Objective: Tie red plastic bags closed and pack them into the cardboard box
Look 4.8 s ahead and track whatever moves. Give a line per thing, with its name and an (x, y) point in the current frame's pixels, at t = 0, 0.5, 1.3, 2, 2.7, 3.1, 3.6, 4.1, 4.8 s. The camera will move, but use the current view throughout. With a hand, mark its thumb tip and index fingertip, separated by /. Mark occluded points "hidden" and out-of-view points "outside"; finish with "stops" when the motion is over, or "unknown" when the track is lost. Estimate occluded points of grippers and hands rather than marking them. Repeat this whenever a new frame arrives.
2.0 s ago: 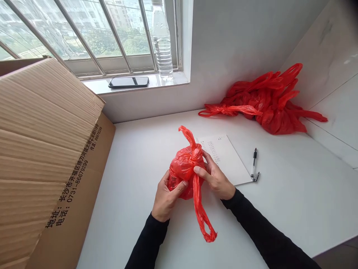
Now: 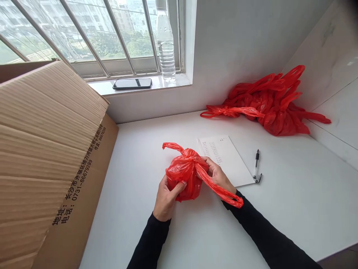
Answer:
knotted red plastic bag: (185, 176) (186, 175) (184, 176) (183, 178) (185, 181) (186, 179) (184, 173) (184, 170) (189, 169)
left hand: (186, 180)/(183, 170) (187, 179)/(183, 171) (181, 175)/(180, 172) (182, 177)/(180, 170) (184, 179)/(184, 175) (184, 178)/(183, 171) (184, 175)/(176, 164) (185, 175)/(176, 164) unknown
right hand: (195, 173)/(195, 163) (193, 178)/(195, 166) (195, 173)/(194, 168) (195, 170)/(192, 167) (193, 173)/(192, 171) (193, 171)/(194, 170) (197, 170)/(194, 161) (194, 170)/(193, 159) (196, 165)/(197, 162)

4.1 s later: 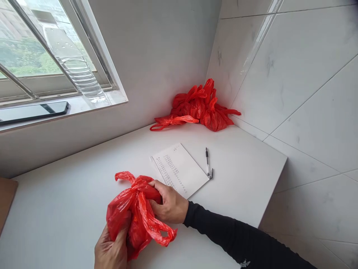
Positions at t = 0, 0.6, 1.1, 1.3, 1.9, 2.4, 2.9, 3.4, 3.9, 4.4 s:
knotted red plastic bag: (133, 213) (137, 211) (136, 216) (134, 213) (133, 216) (132, 230) (140, 245) (138, 248) (139, 249) (143, 255)
right hand: (144, 209)/(142, 194) (144, 203)/(147, 196) (146, 216)/(143, 196) (147, 211)/(145, 196) (150, 206)/(147, 193) (154, 190)/(148, 199) (146, 207)/(143, 199) (151, 195)/(147, 178) (155, 192)/(140, 191) (143, 208)/(137, 202)

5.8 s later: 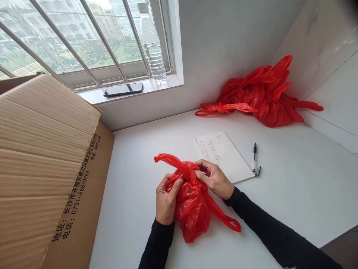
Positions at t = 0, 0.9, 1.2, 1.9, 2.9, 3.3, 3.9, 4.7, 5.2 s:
knotted red plastic bag: (190, 200) (188, 201) (189, 195) (189, 196) (192, 199) (193, 201) (193, 200) (192, 192) (190, 181)
left hand: (182, 179)/(181, 180) (182, 179)/(180, 174) (186, 181)/(177, 168) (181, 177)/(181, 172) (188, 181)/(187, 173) (191, 182)/(192, 180) (189, 180)/(186, 181) (186, 181)/(185, 178) (188, 183)/(185, 169)
right hand: (194, 171)/(189, 169) (192, 175)/(186, 168) (196, 167)/(191, 162) (194, 171)/(189, 165) (193, 174)/(190, 167) (193, 173)/(191, 167) (196, 171)/(192, 167) (199, 163)/(196, 157) (200, 163)/(198, 152)

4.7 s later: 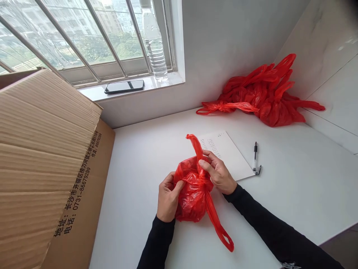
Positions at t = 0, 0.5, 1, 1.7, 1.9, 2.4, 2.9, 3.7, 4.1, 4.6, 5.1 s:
knotted red plastic bag: (192, 189) (190, 178) (186, 178) (188, 179) (189, 181) (182, 178) (184, 184) (190, 181) (190, 178) stops
left hand: (186, 178)/(185, 175) (188, 180)/(185, 166) (185, 176)/(183, 170) (181, 176)/(184, 172) (184, 179)/(187, 173) (177, 175)/(178, 170) (180, 176)/(181, 174) (183, 180)/(182, 168) (184, 177)/(182, 166) (185, 179)/(180, 165) (186, 177)/(183, 167)
right hand: (200, 161)/(197, 155) (200, 160)/(199, 150) (200, 161)/(195, 152) (197, 167)/(196, 151) (198, 167)/(194, 152) (196, 168)/(191, 156) (196, 167)/(191, 160) (200, 162)/(198, 162) (201, 161)/(196, 153) (198, 165)/(193, 153) (198, 164)/(193, 158)

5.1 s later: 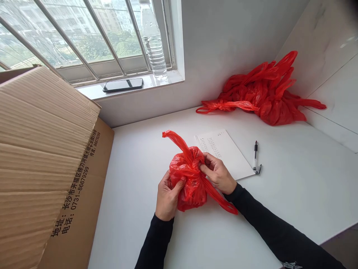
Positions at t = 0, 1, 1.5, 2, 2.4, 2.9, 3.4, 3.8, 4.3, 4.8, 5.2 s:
knotted red plastic bag: (188, 178) (188, 178) (187, 178) (184, 176) (183, 175) (182, 172) (179, 174) (179, 171) (181, 176) (180, 169) (177, 167)
left hand: (185, 177)/(183, 167) (186, 177)/(184, 171) (181, 177)/(181, 170) (177, 174)/(177, 167) (184, 177)/(179, 165) (185, 179)/(178, 164) (184, 179)/(178, 167) (186, 178)/(179, 165) (184, 177)/(179, 166) (181, 175)/(172, 159) (178, 175)/(170, 159)
right hand: (198, 163)/(193, 158) (198, 164)/(194, 155) (199, 162)/(194, 152) (195, 168)/(191, 153) (197, 163)/(192, 151) (198, 166)/(194, 150) (195, 168)/(193, 156) (195, 168)/(193, 162) (192, 171)/(190, 170) (197, 165)/(193, 155) (189, 179)/(188, 159)

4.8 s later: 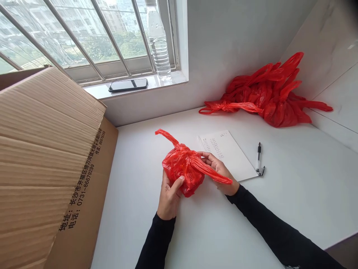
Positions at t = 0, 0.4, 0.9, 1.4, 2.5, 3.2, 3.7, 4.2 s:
knotted red plastic bag: (183, 169) (180, 167) (185, 164) (186, 162) (187, 166) (188, 171) (190, 179) (184, 192)
left hand: (184, 175)/(175, 159) (181, 174)/(173, 158) (190, 177)/(178, 159) (185, 174)/(184, 166) (182, 174)/(181, 164) (179, 180)/(174, 165) (182, 177)/(169, 159) (162, 172)/(162, 167)
right hand: (200, 165)/(196, 155) (192, 179)/(191, 159) (199, 166)/(197, 157) (195, 173)/(195, 160) (202, 166)/(196, 161) (207, 157)/(195, 159) (201, 170)/(198, 162) (199, 176)/(190, 163)

